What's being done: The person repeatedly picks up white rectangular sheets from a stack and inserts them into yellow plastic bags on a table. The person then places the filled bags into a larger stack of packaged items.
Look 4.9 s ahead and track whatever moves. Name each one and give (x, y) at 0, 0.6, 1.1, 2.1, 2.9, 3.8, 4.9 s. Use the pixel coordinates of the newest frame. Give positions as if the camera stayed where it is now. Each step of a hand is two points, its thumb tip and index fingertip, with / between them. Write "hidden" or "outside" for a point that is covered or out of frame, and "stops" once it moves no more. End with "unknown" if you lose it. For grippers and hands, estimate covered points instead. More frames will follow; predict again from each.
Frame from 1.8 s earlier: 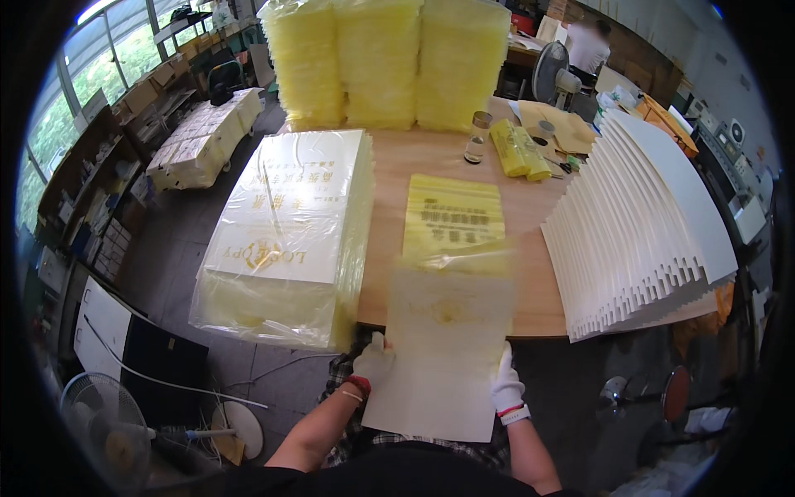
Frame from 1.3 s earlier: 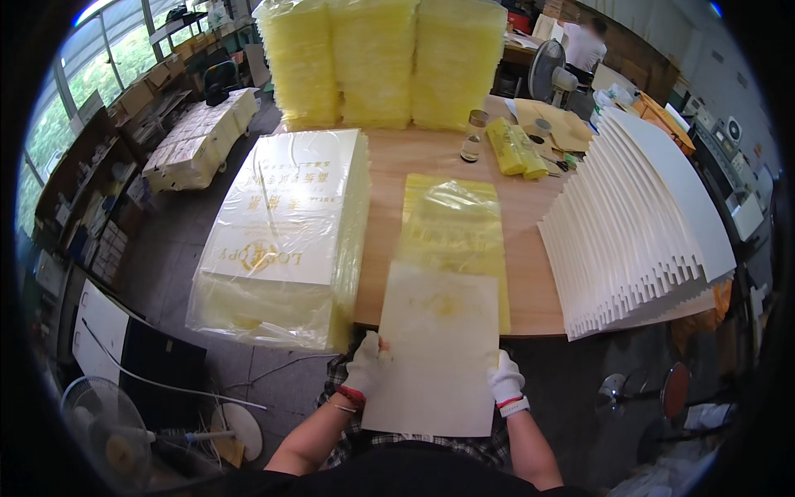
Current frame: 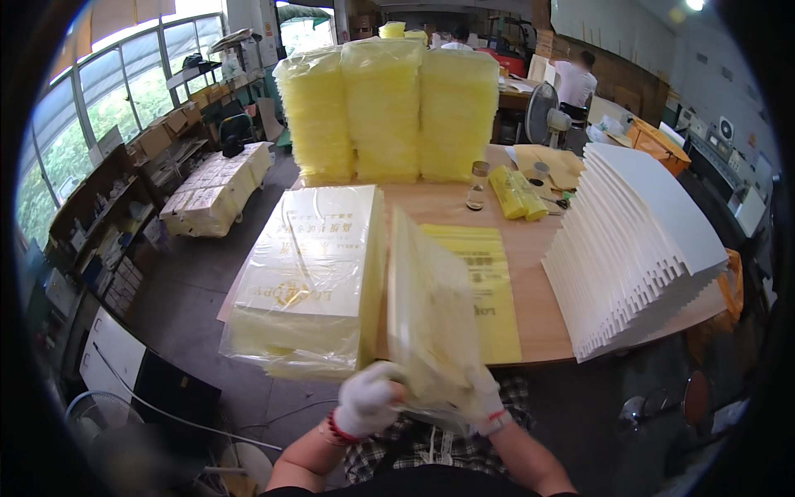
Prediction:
yellow printed plastic bag: (430, 321) (307, 262) stops
white paper sheets: (430, 311) (311, 249) stops
yellow printed plastic bag: (478, 286) (478, 286) (459, 282) (467, 278) (464, 293) (464, 293) (455, 284)
white paper sheets: (661, 205) (661, 205) (661, 205) (661, 205) (658, 190) (608, 316) (460, 363)
left hand: (402, 391)/(403, 394) (285, 372)/(288, 369) (467, 352)/(462, 347) (463, 301)/(470, 282) (556, 385)/(573, 374) (512, 394)/(525, 357) (429, 341)/(443, 327)
right hand: (469, 365)/(456, 352) (395, 385)/(387, 385) (476, 399)/(471, 397) (447, 350)/(456, 333) (697, 234)/(698, 233) (559, 378)/(574, 368) (505, 341)/(510, 318)

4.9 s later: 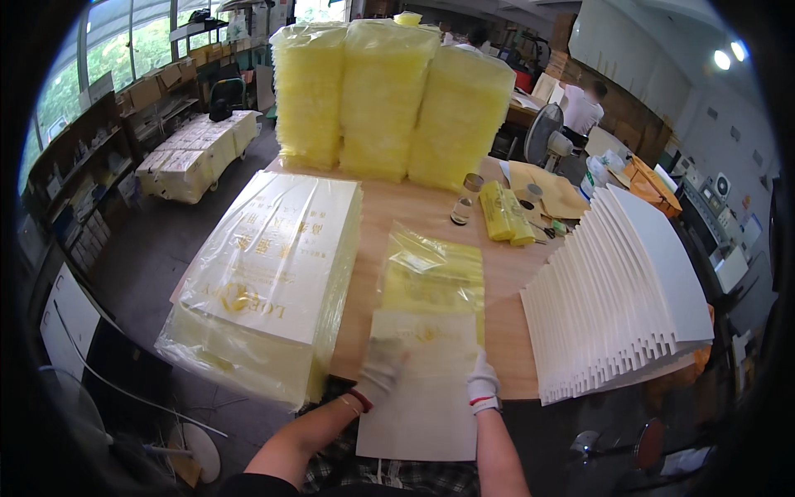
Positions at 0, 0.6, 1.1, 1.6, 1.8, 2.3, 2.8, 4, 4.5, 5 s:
yellow printed plastic bag: (429, 304) (408, 410) (415, 381) (270, 252) (269, 262) (263, 264) stops
white paper sheets: (420, 385) (408, 412) (417, 370) (277, 230) (275, 246) (269, 250) stops
yellow printed plastic bag: hidden (446, 321) (446, 321) (446, 321) (446, 321) (437, 313) (451, 304) (465, 336) (441, 341) (441, 341)
white paper sheets: (666, 258) (666, 258) (666, 258) (666, 258) (666, 258) (666, 258) (666, 258) (658, 261) (651, 316) (605, 357)
left hand: (392, 361)/(408, 350) (346, 484)/(353, 466) (370, 429)/(370, 427) (184, 301)/(184, 298) (176, 326)/(181, 326) (432, 381)/(429, 373) (432, 365)/(430, 361) (450, 379)/(459, 351) (608, 361)/(614, 355) (517, 452)/(544, 416)
right hand: (470, 370)/(480, 347) (439, 487)/(443, 466) (489, 429)/(482, 424) (326, 363)/(315, 364) (300, 371)/(295, 369) (419, 430)/(414, 425) (437, 364)/(433, 367) (681, 322)/(702, 292) (625, 432)/(633, 409) (555, 450)/(574, 408)

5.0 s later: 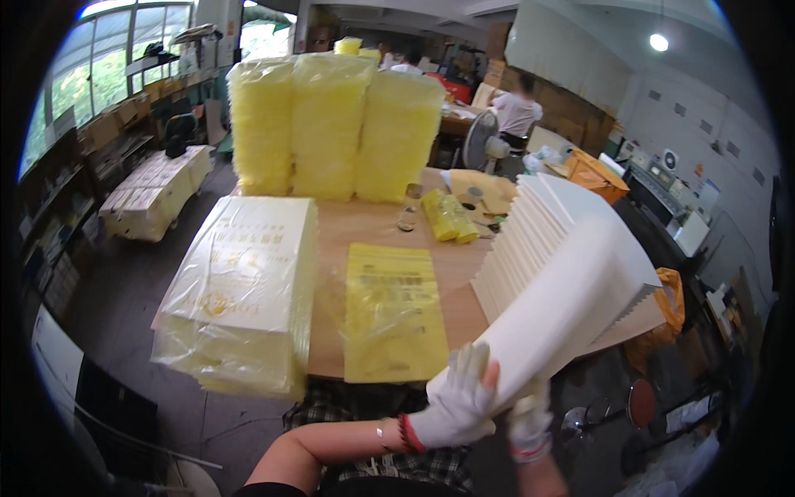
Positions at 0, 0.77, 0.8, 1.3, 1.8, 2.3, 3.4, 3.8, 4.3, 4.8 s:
yellow printed plastic bag: (393, 309) (391, 303) (392, 308) (386, 307) (382, 349) (386, 357) (385, 368) (247, 261) (243, 271) (243, 271)
white paper sheets: (553, 317) (438, 386) (433, 379) (395, 383) (383, 404) (390, 404) (384, 356) (250, 242) (248, 257) (248, 257)
left hand: (487, 404)/(498, 361) (423, 348)/(427, 340) (440, 362)/(443, 353) (363, 351)/(364, 341) (335, 416)/(330, 409) (339, 416)/(342, 409) (366, 409)/(366, 406) (180, 315)/(180, 313) (323, 415)/(324, 412) (396, 366)/(393, 363)
right hand: (521, 395)/(531, 359) (447, 402)/(447, 390) (443, 400)/(444, 389) (433, 351)/(439, 329) (430, 419)/(445, 391) (429, 428)/(436, 406) (430, 406)/(422, 402) (308, 340)/(295, 335) (373, 421)/(368, 418) (413, 411)/(407, 406)

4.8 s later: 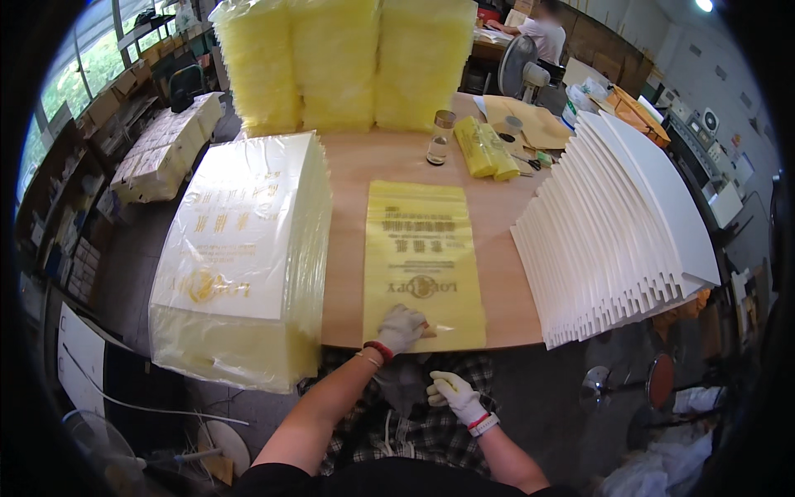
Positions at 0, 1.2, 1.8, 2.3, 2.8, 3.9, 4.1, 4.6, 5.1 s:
yellow printed plastic bag: (422, 261) (417, 257) (434, 278) (432, 312) (432, 312) (415, 275) (407, 259) (408, 269) (403, 367)
white paper sheets: (658, 190) (658, 190) (658, 190) (660, 176) (609, 296) (443, 349) (419, 345) (410, 367) (408, 375)
left hand: (423, 328)/(420, 324) (427, 275)/(432, 270) (431, 320)/(430, 294) (588, 377)/(598, 352) (542, 403)/(564, 326) (464, 339)/(466, 318) (429, 332)/(436, 317) (363, 335)/(362, 319) (354, 427)/(354, 411)
right hand: (438, 382)/(432, 374) (417, 312)/(430, 294) (657, 296)/(676, 272) (708, 244)/(712, 234) (670, 366)/(661, 355) (474, 344)/(486, 328) (465, 306)/(479, 281) (464, 346)/(473, 313) (465, 427)/(471, 394)

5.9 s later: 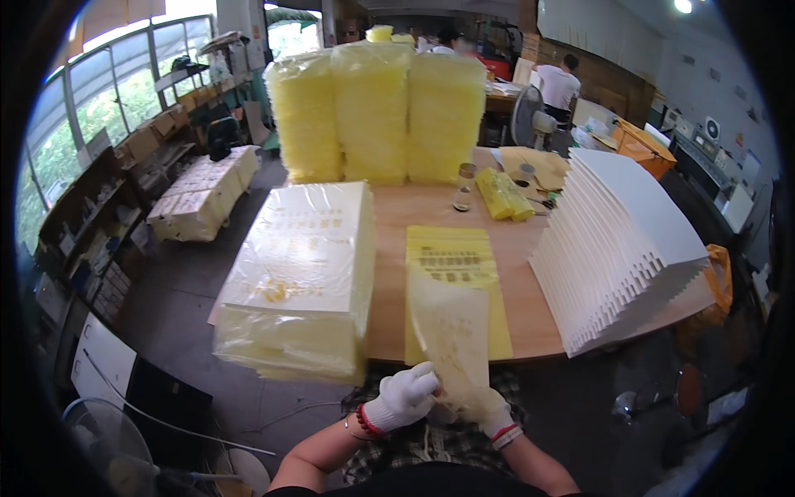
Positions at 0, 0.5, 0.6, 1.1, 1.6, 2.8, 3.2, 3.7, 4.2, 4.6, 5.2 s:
yellow printed plastic bag: (450, 344) (296, 259) stops
white paper sheets: (450, 335) (299, 243) stops
yellow printed plastic bag: (456, 273) (456, 273) (456, 273) (451, 278) (466, 268) (483, 267) (464, 291) (464, 291) (450, 286) stops
white paper sheets: (646, 205) (646, 205) (646, 205) (646, 205) (646, 205) (647, 204) (657, 227) (609, 294) (539, 342) (488, 359) (448, 381)
left hand: (428, 394)/(431, 391) (222, 321)/(224, 319) (237, 352)/(239, 351) (458, 350)/(454, 345) (456, 331)/(454, 329) (485, 332)/(491, 312) (599, 306)/(612, 300) (547, 402)/(559, 340) (452, 308)/(453, 299) (511, 365)/(510, 353) (407, 344)/(403, 340)
right hand: (473, 397)/(471, 384) (337, 344)/(327, 344) (355, 361)/(348, 356) (472, 399)/(469, 394) (464, 331)/(459, 336) (666, 261)/(681, 231) (645, 301)/(654, 284) (614, 362)/(601, 340) (534, 400)/(542, 383) (495, 378)/(505, 361) (497, 361)/(506, 332)

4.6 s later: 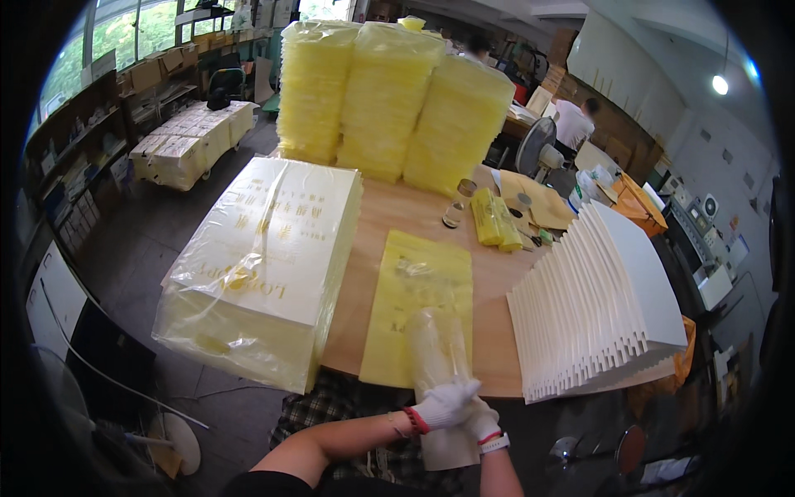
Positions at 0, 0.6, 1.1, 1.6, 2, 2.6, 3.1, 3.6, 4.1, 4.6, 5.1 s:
yellow printed plastic bag: (429, 323) (419, 313) (393, 398) (401, 372) (366, 314) (257, 247) stops
white paper sheets: (443, 388) (398, 400) (391, 404) (402, 358) (366, 294) (264, 231) stops
yellow printed plastic bag: hidden hidden (435, 293) (435, 293) (435, 293) (435, 293) (428, 303) (436, 303) (438, 301) (453, 322) (430, 330)
left hand: (469, 403)/(471, 391) (364, 356)/(361, 351) (335, 453)/(336, 441) (338, 433)/(340, 431) (322, 398)/(327, 399) (263, 377)/(267, 381) (418, 373)/(413, 368) (406, 319)/(407, 319) (444, 324)/(448, 312) (454, 358)/(462, 331) (557, 382)/(568, 371)
right hand: (448, 409)/(460, 393) (452, 391)/(467, 364) (431, 466)/(437, 438) (444, 459)/(450, 443) (408, 370)/(395, 357) (340, 409)/(331, 400) (414, 428)/(409, 422) (428, 373)/(437, 369) (405, 364)/(416, 344) (645, 340)/(660, 315) (654, 326)/(661, 318)

